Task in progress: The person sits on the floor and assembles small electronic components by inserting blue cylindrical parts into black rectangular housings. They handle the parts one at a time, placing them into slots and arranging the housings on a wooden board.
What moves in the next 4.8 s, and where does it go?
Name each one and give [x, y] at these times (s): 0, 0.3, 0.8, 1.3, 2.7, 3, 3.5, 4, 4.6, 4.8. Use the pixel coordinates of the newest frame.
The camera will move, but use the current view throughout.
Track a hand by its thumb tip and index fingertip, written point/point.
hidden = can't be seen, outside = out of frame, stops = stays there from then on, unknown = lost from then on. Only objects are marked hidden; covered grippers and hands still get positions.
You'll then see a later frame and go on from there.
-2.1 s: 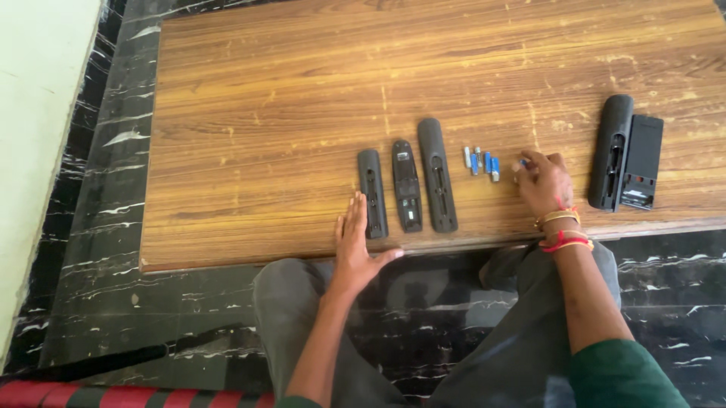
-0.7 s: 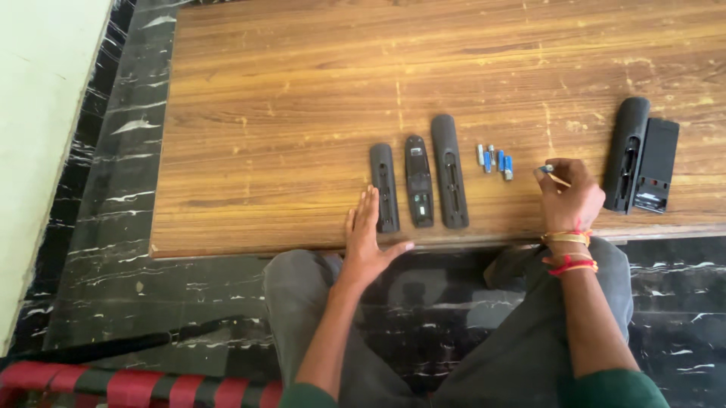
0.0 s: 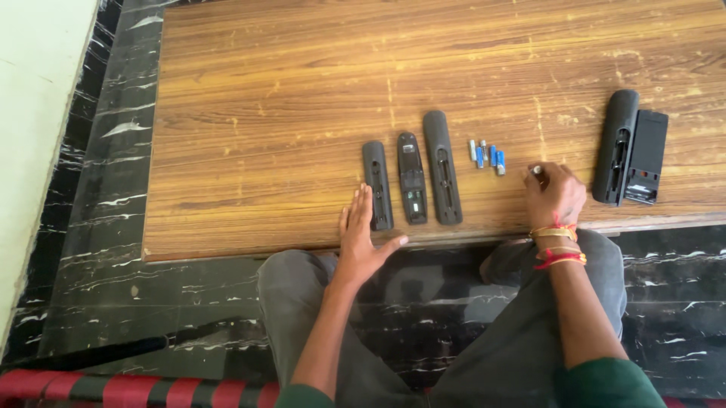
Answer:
blue and silver battery: [537, 171] [537, 172] [540, 169] [544, 176] [529, 184] [537, 179] [536, 184] [525, 187] [529, 189] [521, 188]
right hand: [525, 173]/[535, 171] [520, 172]/[538, 171] [530, 172]/[552, 165] [531, 175]/[540, 172] [517, 187]/[525, 181] [521, 182]/[532, 177] [518, 186]/[529, 181] [513, 190]/[520, 183] [516, 191]/[524, 185] [509, 190]/[515, 183]

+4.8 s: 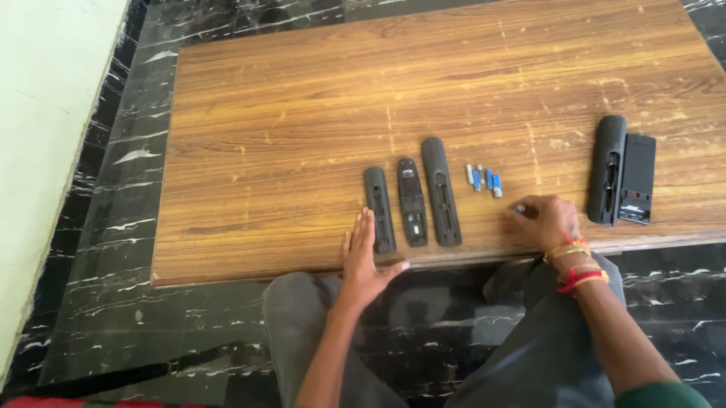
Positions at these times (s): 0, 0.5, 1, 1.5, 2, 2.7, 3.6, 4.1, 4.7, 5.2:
blue and silver battery: [520, 209] [532, 189] [521, 203] [527, 204] [521, 208] [524, 203] [523, 204] [541, 204] [531, 197] [532, 205]
right hand: [509, 211]/[514, 204] [534, 197]/[539, 179] [510, 209]/[523, 200] [513, 210]/[526, 204] [511, 212]/[522, 207] [514, 212]/[527, 205] [510, 212]/[524, 204] [521, 204]/[528, 189] [521, 199]/[532, 192] [526, 206]/[530, 200]

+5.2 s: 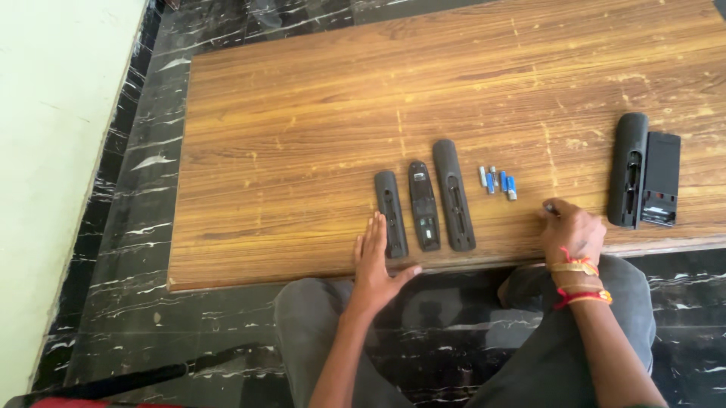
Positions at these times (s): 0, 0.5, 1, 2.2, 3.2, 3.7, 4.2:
blue and silver battery: [550, 209] [537, 203] [548, 205] [479, 214] [458, 219] stops
right hand: [544, 210]/[548, 204] [533, 211]/[537, 204] [541, 209]/[544, 201] [476, 217]/[490, 200] [460, 221]/[461, 207] [480, 214]/[479, 199] [451, 226]/[459, 207]

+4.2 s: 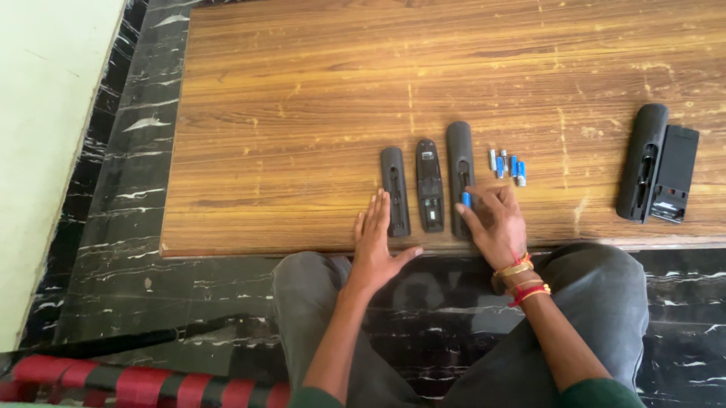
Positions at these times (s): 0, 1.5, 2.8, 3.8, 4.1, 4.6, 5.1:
blue and silver battery: [466, 202] [524, 208] [489, 207] [427, 213] stops
right hand: [459, 208]/[470, 189] [513, 210]/[525, 205] [485, 220]/[501, 180] [423, 220]/[433, 217] [422, 222]/[430, 215] [426, 224]/[433, 210] [429, 223]/[431, 214]

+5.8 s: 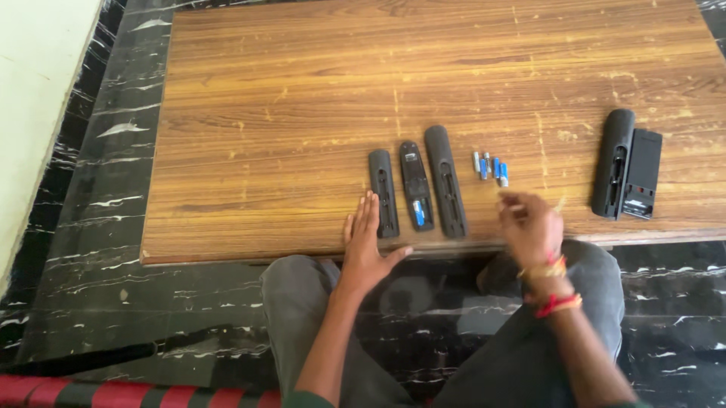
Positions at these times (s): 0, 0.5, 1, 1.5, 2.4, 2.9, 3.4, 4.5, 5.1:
blue and silver battery: [504, 175] [513, 177] [523, 184] [524, 186] [522, 188] [513, 191] [455, 203] [424, 214] [425, 212]
right hand: [500, 209]/[506, 196] [507, 186]/[512, 166] [519, 189]/[531, 179] [516, 192]/[530, 180] [515, 192]/[533, 179] [507, 197]/[510, 185] [450, 211]/[466, 194] [425, 237]/[424, 200] [475, 216]/[481, 197]

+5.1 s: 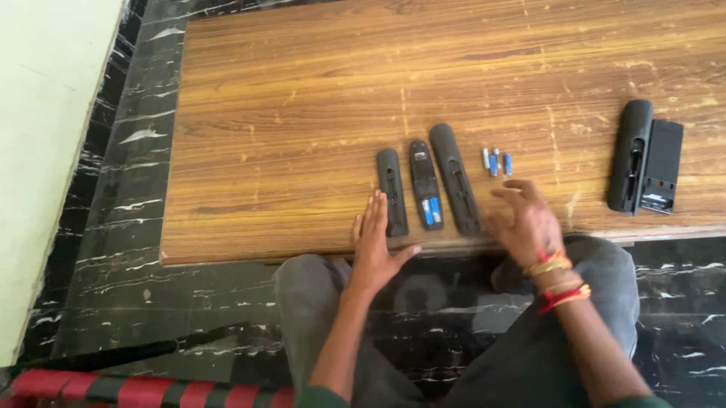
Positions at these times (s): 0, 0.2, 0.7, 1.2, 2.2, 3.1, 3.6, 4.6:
slim blue battery: [507, 164] [507, 164] [507, 164] [507, 164] [507, 164] [516, 178] [521, 175] [526, 180]
left hand: [419, 249]/[380, 194] [423, 249]/[380, 193] [411, 235]/[392, 194] [400, 248]/[365, 186] [398, 257]/[359, 190] stops
right hand: [488, 214]/[494, 195] [494, 213]/[510, 187] [456, 236]/[451, 200] [516, 196]/[518, 183] [504, 182]/[518, 145] [510, 187]/[521, 165] [514, 178]/[525, 168] [519, 182]/[522, 175]

